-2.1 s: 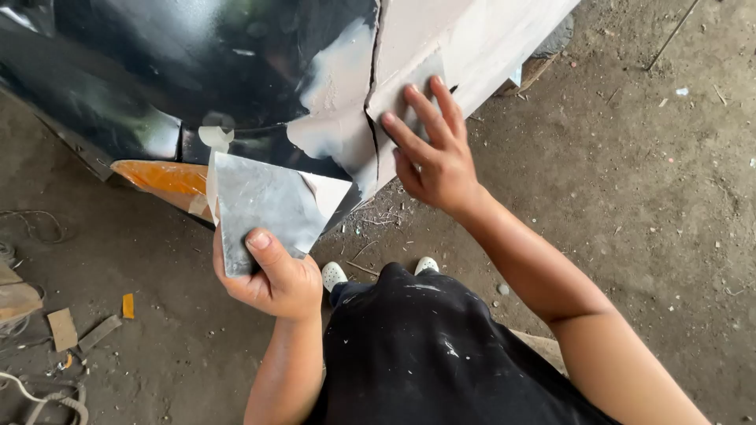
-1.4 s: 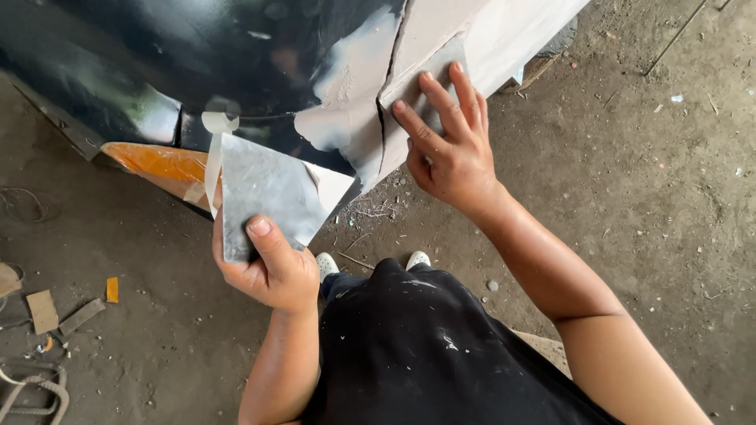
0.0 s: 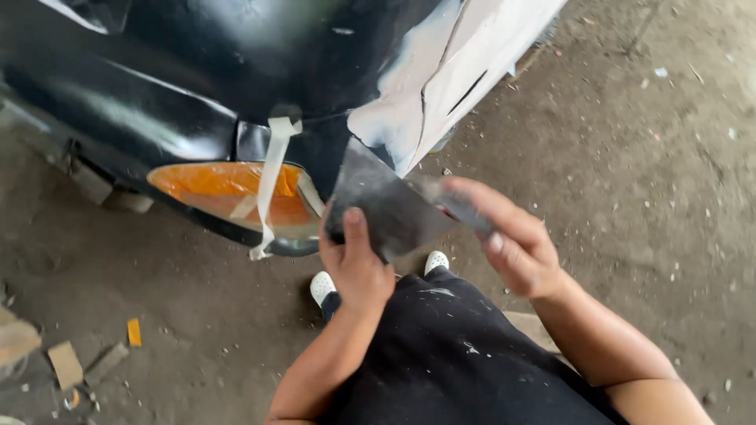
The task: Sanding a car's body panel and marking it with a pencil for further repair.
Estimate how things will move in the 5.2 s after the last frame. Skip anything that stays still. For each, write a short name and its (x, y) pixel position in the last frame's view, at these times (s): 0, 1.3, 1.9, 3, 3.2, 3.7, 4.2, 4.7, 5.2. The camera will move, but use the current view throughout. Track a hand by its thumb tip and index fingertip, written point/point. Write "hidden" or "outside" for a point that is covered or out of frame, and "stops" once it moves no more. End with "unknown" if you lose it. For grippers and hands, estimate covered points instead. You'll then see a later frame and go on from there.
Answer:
metal putty spreader: (380, 207) (383, 159) (389, 160) (386, 164) (394, 160) (454, 184) (421, 176) (421, 172) (426, 177)
metal putty spreader: (455, 207) (542, 95) (537, 114) (490, 164) (478, 176) (500, 218) (573, 80) (537, 137) (538, 127)
left hand: (350, 217)/(346, 199) (355, 158)/(361, 139) (357, 157)/(364, 142) (354, 158)/(364, 138) (358, 161)/(356, 131) (437, 190)/(436, 170) (407, 190)/(387, 158) (406, 182)/(388, 153) (413, 184)/(400, 155)
right hand: (494, 242)/(467, 198) (567, 86)/(548, 65) (570, 110)/(558, 88) unknown

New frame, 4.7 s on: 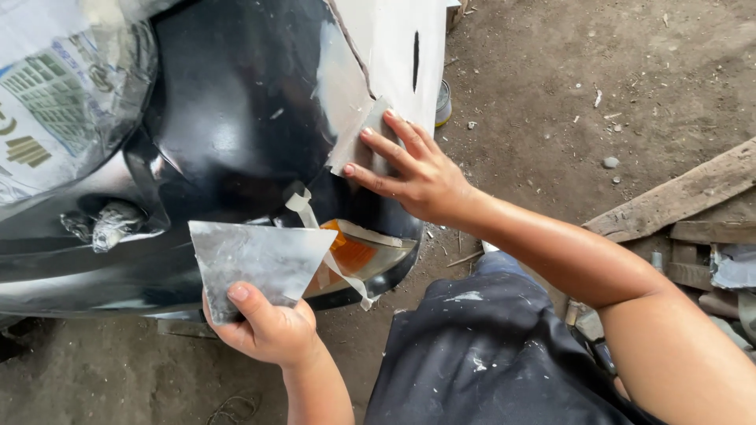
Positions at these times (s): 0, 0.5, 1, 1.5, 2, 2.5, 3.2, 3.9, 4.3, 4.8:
metal putty spreader: (257, 262) (264, 263) (316, 237) (273, 268) (261, 268) (259, 264) (264, 264) (262, 275) (260, 272) (263, 278)
metal putty spreader: (367, 142) (358, 135) (379, 220) (396, 204) (360, 97) (392, 90) (337, 70) (359, 84) (392, 34) (320, 64)
left hand: (237, 288)/(219, 268) (244, 285)/(231, 261) (284, 255)/(277, 231) (267, 286)/(249, 266) (244, 292)/(242, 269) (238, 292)/(234, 270) (246, 290)/(235, 266) (240, 300)/(241, 276) (235, 298)/(229, 275) (237, 303)/(234, 282)
right hand: (394, 176)/(348, 171) (383, 173)/(333, 165) (423, 247)/(372, 229) (423, 223)/(379, 186) (359, 60)/(349, 62) (404, 67)/(378, 59) (349, 32)/(341, 35) (356, 38)/(354, 45) (398, 35)/(368, 10) (343, 95)/(298, 82)

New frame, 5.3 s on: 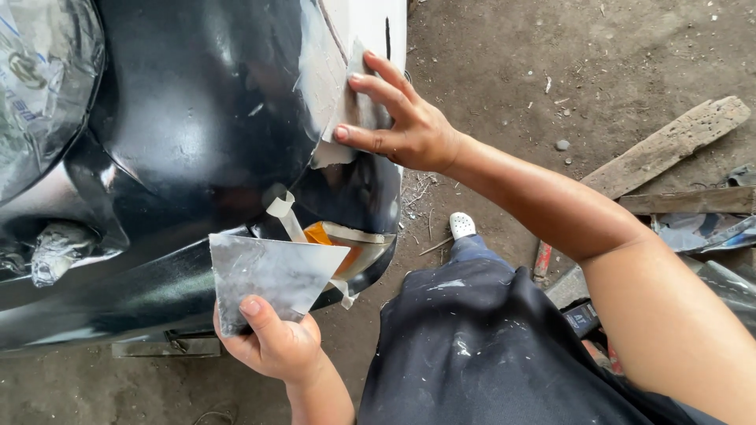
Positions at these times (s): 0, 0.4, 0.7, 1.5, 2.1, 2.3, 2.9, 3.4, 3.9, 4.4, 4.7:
metal putty spreader: (273, 274) (282, 263) (299, 244) (265, 273) (267, 264) (300, 237) (291, 245) (274, 251) (280, 246) (279, 228) (301, 216)
metal putty spreader: (358, 100) (360, 123) (363, 209) (342, 122) (342, 126) (346, 177) (379, 188) (336, 74) (353, 119) (365, 130) (374, 181)
left hand: (249, 300)/(248, 278) (260, 293)/(248, 273) (270, 263)/(253, 239) (256, 301)/(228, 287) (254, 288)/(252, 266) (273, 264)/(265, 247) (284, 264)/(267, 247) (265, 278)/(238, 262) (269, 274)/(244, 258) (269, 256)/(252, 243) (273, 231)/(261, 214)
right hand: (362, 133)/(338, 140) (384, 150)/(343, 158) (406, 235)/(357, 220) (368, 147)/(320, 153) (374, 157)/(320, 161) (396, 204)/(338, 193) (408, 221)/(358, 233) (358, 102)/(317, 107) (383, 131)/(338, 152) (400, 156)/(343, 161) (418, 206)/(363, 193)

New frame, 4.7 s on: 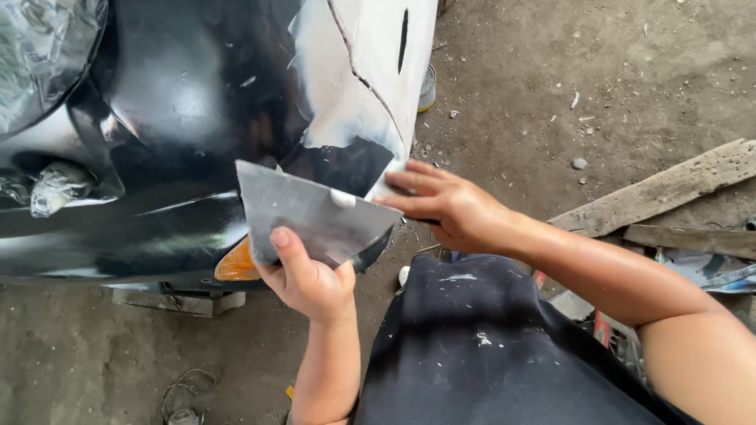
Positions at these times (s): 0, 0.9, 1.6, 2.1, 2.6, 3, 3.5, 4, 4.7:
metal putty spreader: (310, 216) (249, 255) (263, 247) (265, 242) (324, 224) (343, 227) (338, 237) (452, 128) (409, 284)
metal putty spreader: (390, 189) (378, 116) (368, 102) (376, 120) (376, 216) (388, 229) (402, 236) (478, 148) (458, 4)
left hand: (279, 231)/(270, 209) (238, 283)/(211, 262) (249, 274)/(224, 257) (250, 269)/(224, 251) (296, 239)/(285, 213) (336, 250)/(328, 229) (313, 246)/(310, 224) (443, 141)/(435, 124) (403, 259)/(394, 255)
right hand: (433, 219)/(377, 202) (396, 148)/(353, 150) (382, 132)/(339, 137) (407, 147)/(350, 154) (410, 249)/(368, 230) (403, 261)/(364, 251) (420, 258)/(389, 231) (501, 182)/(466, 160) outside

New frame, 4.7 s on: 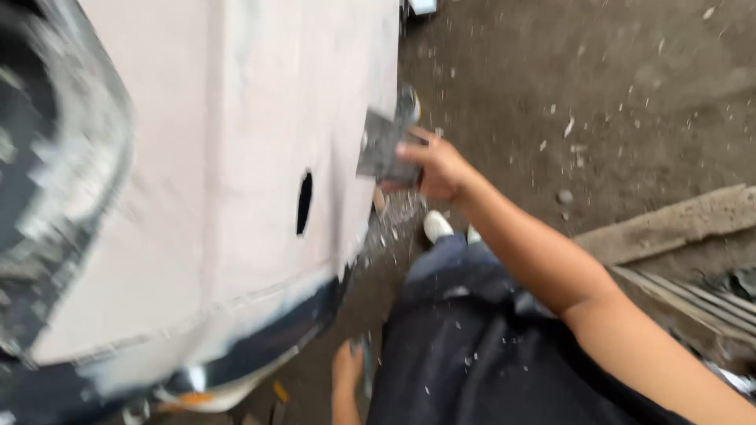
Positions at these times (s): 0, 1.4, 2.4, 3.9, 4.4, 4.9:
metal putty spreader: (365, 366) (372, 176) (361, 177) (404, 49) (412, 73) (405, 80)
metal putty spreader: (390, 149) (369, 46) (378, 4) outside (407, 27) outside
left hand: (359, 339)/(351, 333) (365, 192)/(361, 188) (352, 182)/(354, 183) (400, 50)/(386, 53) (406, 77)/(396, 81) (404, 85)/(395, 88)
right hand: (402, 143)/(388, 127) (393, 86)/(362, 51) outside outside (415, 11)/(405, 27) outside

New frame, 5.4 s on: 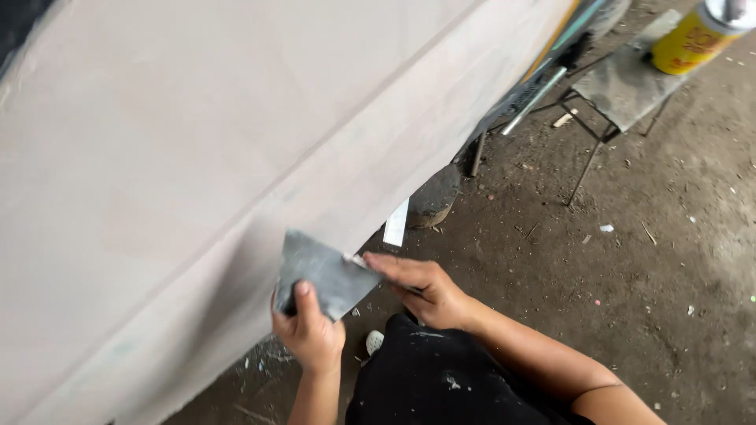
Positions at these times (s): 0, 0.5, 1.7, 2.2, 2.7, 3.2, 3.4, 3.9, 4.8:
metal putty spreader: (324, 274) (336, 285) (242, 351) (247, 348) (244, 349) (221, 347) (211, 320) (163, 394) (150, 413)
metal putty spreader: (390, 277) (366, 297) (309, 251) (205, 174) (201, 189) (217, 200) (218, 357) (254, 344) (160, 230)
left hand: (302, 287)/(302, 280) (329, 298)/(324, 281) (234, 379)/(228, 360) (233, 371)/(228, 351) (231, 370)/(229, 350) (208, 378)/(207, 355) (185, 351)/(192, 329) (159, 421)/(157, 403) outside
right hand: (398, 289)/(369, 263) (389, 327)/(351, 315) (321, 284)/(282, 284) (244, 218)/(186, 195) (235, 231)/(179, 214) (244, 246)/(191, 222) (258, 387)/(202, 354) (270, 379)/(232, 367) (200, 276)/(142, 267)

